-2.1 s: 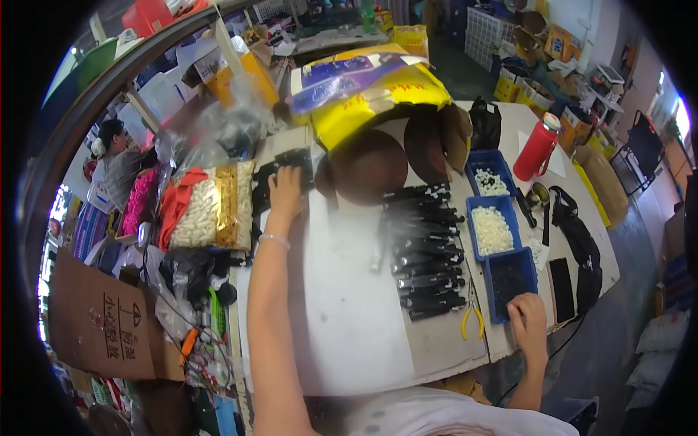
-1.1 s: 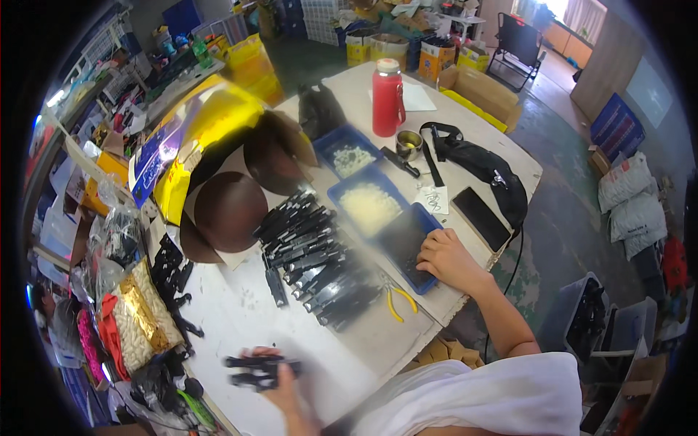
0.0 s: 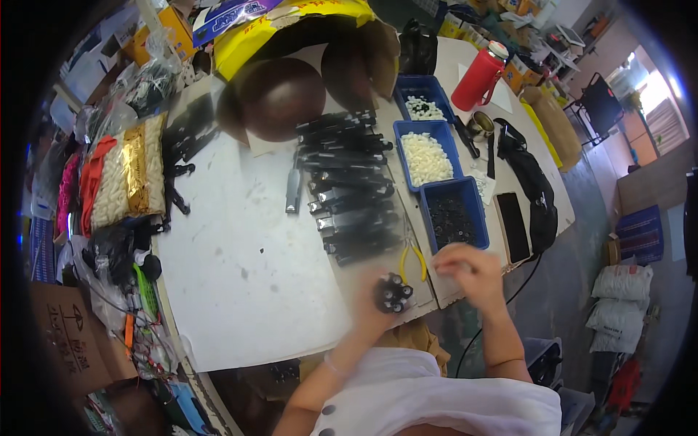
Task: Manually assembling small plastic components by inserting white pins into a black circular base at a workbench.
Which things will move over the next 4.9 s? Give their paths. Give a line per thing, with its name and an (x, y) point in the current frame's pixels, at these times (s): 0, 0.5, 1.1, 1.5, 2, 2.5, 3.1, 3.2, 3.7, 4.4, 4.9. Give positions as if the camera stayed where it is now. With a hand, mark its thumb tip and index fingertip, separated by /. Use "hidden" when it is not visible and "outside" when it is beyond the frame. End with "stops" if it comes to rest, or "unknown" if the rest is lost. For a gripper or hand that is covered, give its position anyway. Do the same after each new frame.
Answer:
bundle of black plastic handles: (393, 293) (394, 295) (396, 298) (397, 297) (398, 297) (397, 300) (398, 301) (399, 301) (398, 302) (292, 303) (254, 300)
right hand: (442, 264)/(439, 257) (413, 288)/(403, 280) (418, 294)/(403, 283) (423, 288)/(413, 278) (420, 294)/(419, 279) (414, 297)/(415, 288) (413, 299)/(418, 289) (412, 300)/(417, 289) (411, 301)/(407, 279) (411, 296)/(403, 281) (344, 301)/(338, 291)

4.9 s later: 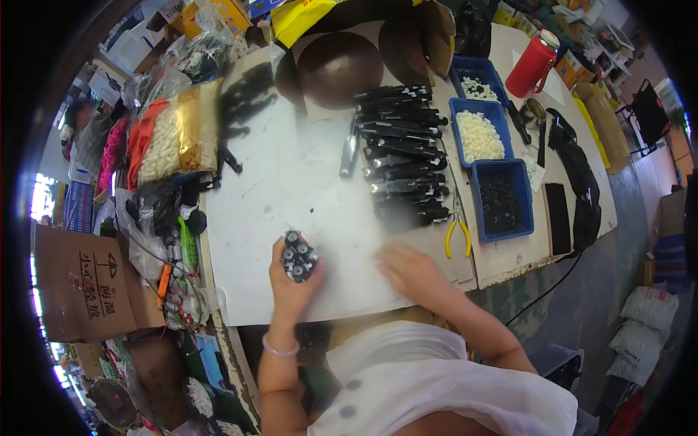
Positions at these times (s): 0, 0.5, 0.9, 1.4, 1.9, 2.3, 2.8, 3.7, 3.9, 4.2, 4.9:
bundle of black plastic handles: (299, 257) (326, 281) (401, 281) (437, 280) (437, 284) (438, 284) (425, 287) (423, 287) (432, 286) (433, 282) (432, 279)
left hand: (321, 264)/(299, 236) (343, 277)/(322, 258) (412, 281)/(398, 257) (445, 283)/(435, 257) (443, 286)/(437, 257) (441, 286)/(437, 258) (437, 284)/(427, 260) (434, 281)/(426, 258) (440, 283)/(434, 258) stops
right hand: (387, 268)/(383, 257) (368, 249)/(365, 243) (430, 259)/(431, 250) (454, 268)/(455, 259) (462, 276)/(452, 263) (471, 279)/(456, 265) (522, 210)/(523, 199) (506, 224)/(507, 218) (489, 256)/(491, 250) (469, 276)/(466, 268) (477, 278)/(462, 271)

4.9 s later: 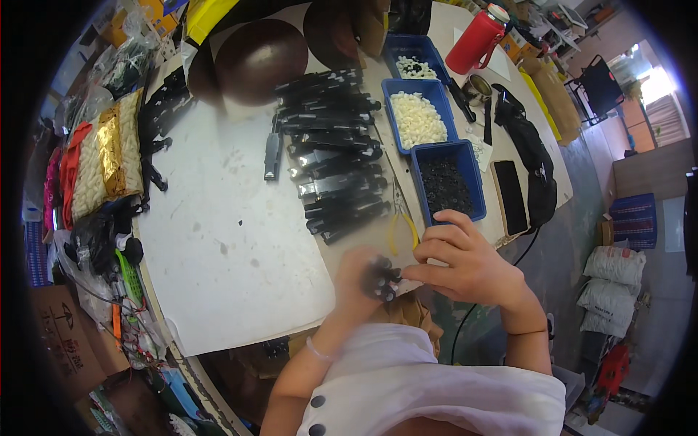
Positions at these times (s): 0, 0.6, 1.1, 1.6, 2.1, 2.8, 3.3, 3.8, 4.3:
right hand: (430, 276)/(413, 272) (465, 207)/(466, 200) (464, 205)/(462, 201) (411, 281)/(407, 276) (399, 288)/(390, 284) (396, 293)/(394, 285) stops

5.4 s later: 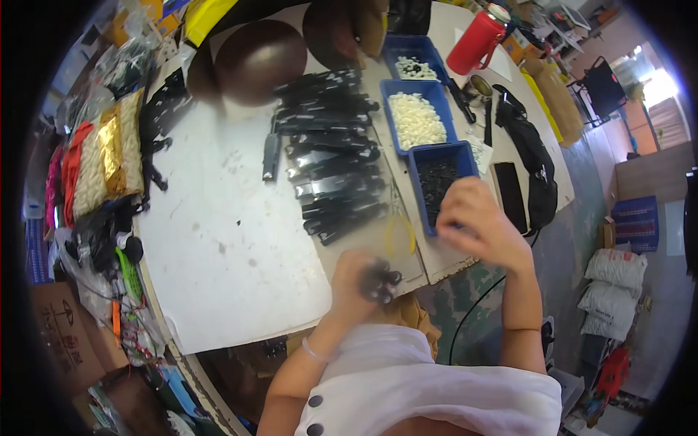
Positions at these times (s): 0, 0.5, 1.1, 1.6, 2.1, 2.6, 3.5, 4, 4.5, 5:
bundle of black plastic handles: (380, 281) (371, 277) (373, 277) (371, 276) (371, 277) (379, 276) (359, 285) (371, 278) stops
right hand: (445, 234)/(446, 225) (400, 295)/(392, 287) (412, 295)/(390, 295) (432, 129)/(428, 122) (417, 117)/(422, 116) (403, 261)/(395, 250) (388, 284)/(391, 276) (417, 132)/(419, 125) (421, 232)/(413, 223) (397, 273)/(392, 267)

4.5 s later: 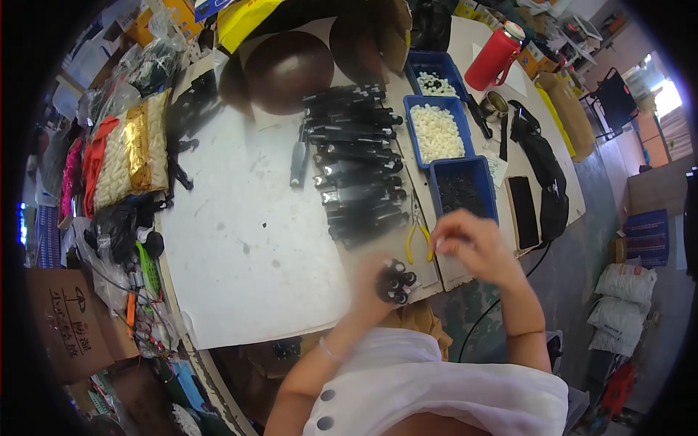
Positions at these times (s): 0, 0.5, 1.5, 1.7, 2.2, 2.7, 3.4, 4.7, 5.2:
left hand: (408, 288)/(390, 260) (409, 288)/(390, 260) (406, 287)/(382, 260) (396, 277)/(385, 259) (409, 288)/(388, 258) (414, 292)/(392, 259) (412, 291)/(390, 262) (410, 287)/(389, 259) (415, 292)/(392, 258)
right hand: (441, 241)/(435, 231) (416, 278)/(412, 272) (427, 269)/(431, 257) (442, 144)/(451, 141) (464, 166)/(461, 161) (416, 304)/(410, 298) (421, 305)/(418, 298) (455, 148)/(456, 143) (405, 291)/(410, 286)

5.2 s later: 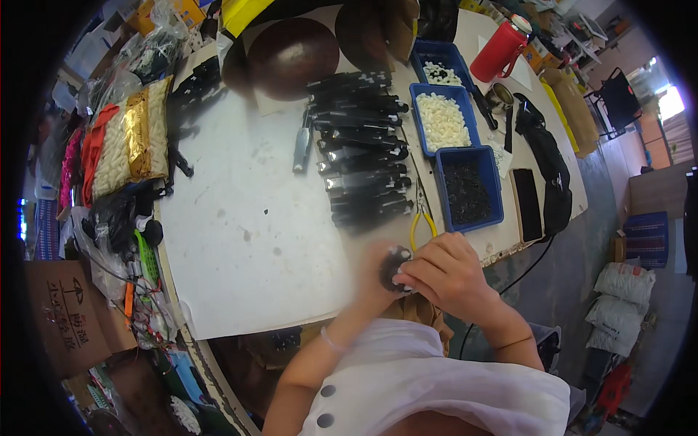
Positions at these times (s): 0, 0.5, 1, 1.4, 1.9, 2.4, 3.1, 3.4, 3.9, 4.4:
bundle of black plastic handles: (397, 269) (390, 268) (380, 132) (364, 82) (352, 85) stops
bundle of black plastic handles: hidden hidden hidden hidden hidden (212, 97) (227, 110) (237, 85) (193, 137) (189, 168)
left hand: (418, 281)/(395, 246) (414, 279)/(396, 248) (377, 160)/(377, 108) (368, 105)/(371, 67) (227, 106)/(217, 91) (220, 103)/(220, 89) (239, 115)/(232, 107) (252, 84)/(238, 79) (208, 146)/(198, 132) (185, 171)/(185, 163)
right hand: (409, 279)/(415, 274) (405, 290)/(407, 280) (456, 272)/(457, 274) (621, 374)/(600, 380) (620, 361)/(589, 364) (599, 327)/(550, 314) (469, 192)/(442, 210) (322, 277)/(325, 275) (313, 284)/(314, 281) (309, 282)/(311, 280)

